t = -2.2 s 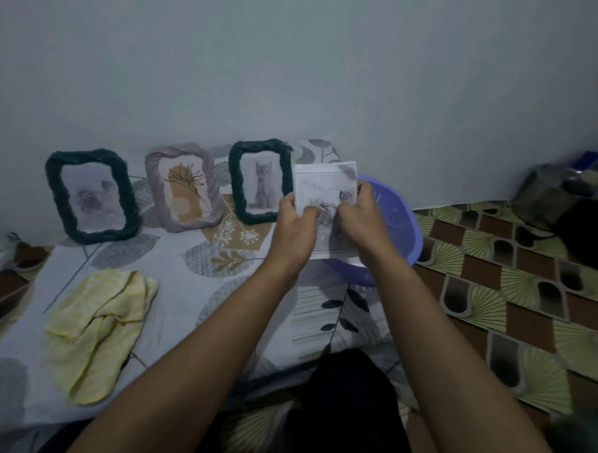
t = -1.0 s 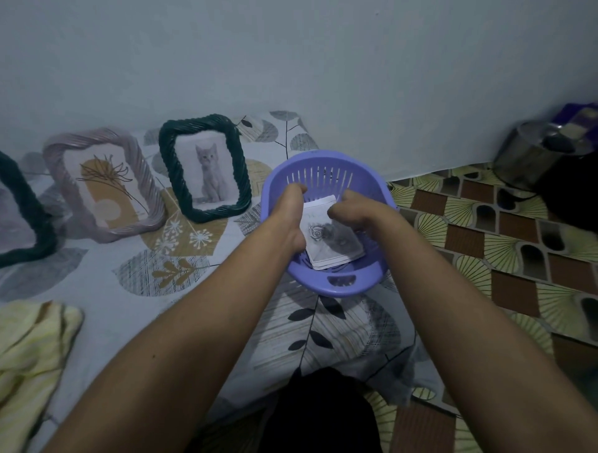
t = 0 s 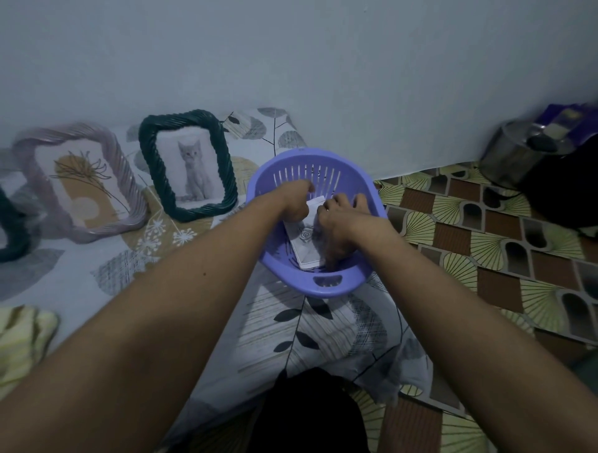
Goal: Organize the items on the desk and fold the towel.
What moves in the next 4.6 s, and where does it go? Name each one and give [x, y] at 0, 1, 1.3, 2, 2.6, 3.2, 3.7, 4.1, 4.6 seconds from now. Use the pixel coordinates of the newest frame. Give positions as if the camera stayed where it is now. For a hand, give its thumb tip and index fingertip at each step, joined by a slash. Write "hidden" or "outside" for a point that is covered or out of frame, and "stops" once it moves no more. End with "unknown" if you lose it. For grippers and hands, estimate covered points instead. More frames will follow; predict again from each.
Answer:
stack of printed paper pictures: [312, 234] [299, 254] stops
yellow checked towel: [19, 346] [19, 346] [26, 363] [91, 349] [134, 298] [114, 306] [149, 292] [149, 302] [144, 317]
left hand: [299, 205]/[309, 188] [93, 321]/[116, 303] outside outside outside outside [14, 365]/outside outside outside
right hand: [324, 265]/[323, 216] [123, 308]/[122, 282] [48, 381]/[35, 352] [29, 320]/[42, 321] [155, 224]/[128, 239] [128, 311]/[129, 283] [154, 249]/[166, 208] [197, 235]/[206, 203] [158, 345]/[217, 269]

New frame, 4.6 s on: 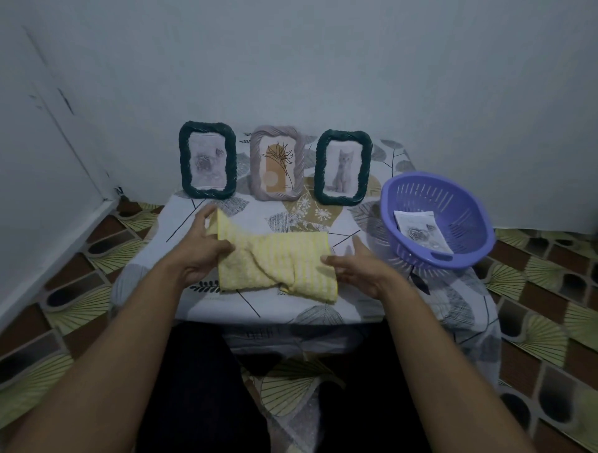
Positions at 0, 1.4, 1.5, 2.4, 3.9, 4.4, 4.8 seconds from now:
yellow checked towel: [278, 262] [288, 217] [289, 215] [289, 242] [259, 222] [275, 222] [283, 182]
left hand: [232, 250]/[222, 208] [215, 175]/[212, 157] [213, 172]/[212, 160] [289, 191]/[293, 187] [243, 177]/[250, 173] [246, 181]/[244, 166] [255, 174]/[255, 170]
right hand: [319, 262]/[352, 235] [370, 182]/[377, 162] [370, 180]/[376, 167] [304, 188]/[301, 187] [296, 205]/[302, 203] [309, 194]/[314, 182] [313, 184]/[314, 176]

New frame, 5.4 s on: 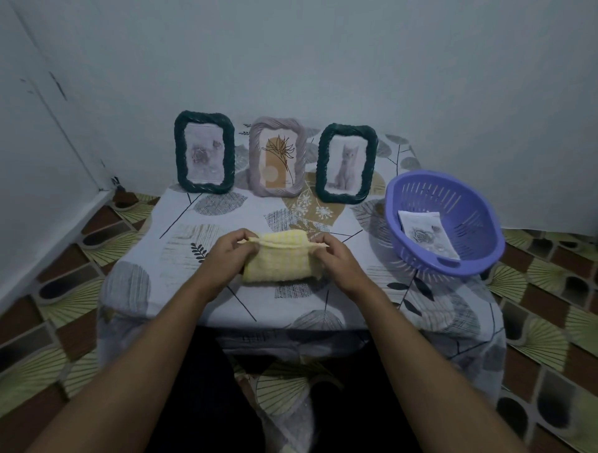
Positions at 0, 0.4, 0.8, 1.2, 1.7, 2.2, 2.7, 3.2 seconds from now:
yellow checked towel: [282, 257] [281, 246] [277, 249] [282, 249] [289, 247] [259, 256] [191, 252] [178, 241]
left hand: [258, 246]/[258, 248] [252, 221]/[250, 225] [253, 227]/[248, 229] [266, 230]/[266, 218] [289, 248]/[283, 226] [245, 231]/[255, 232] [170, 237]/[174, 248] [161, 230]/[155, 211]
right hand: [312, 251]/[310, 250] [305, 229]/[306, 235] [303, 229]/[309, 229] [302, 232]/[309, 237] [300, 231]/[305, 232] [266, 221]/[265, 206] [241, 233]/[242, 220] [240, 239]/[246, 220]

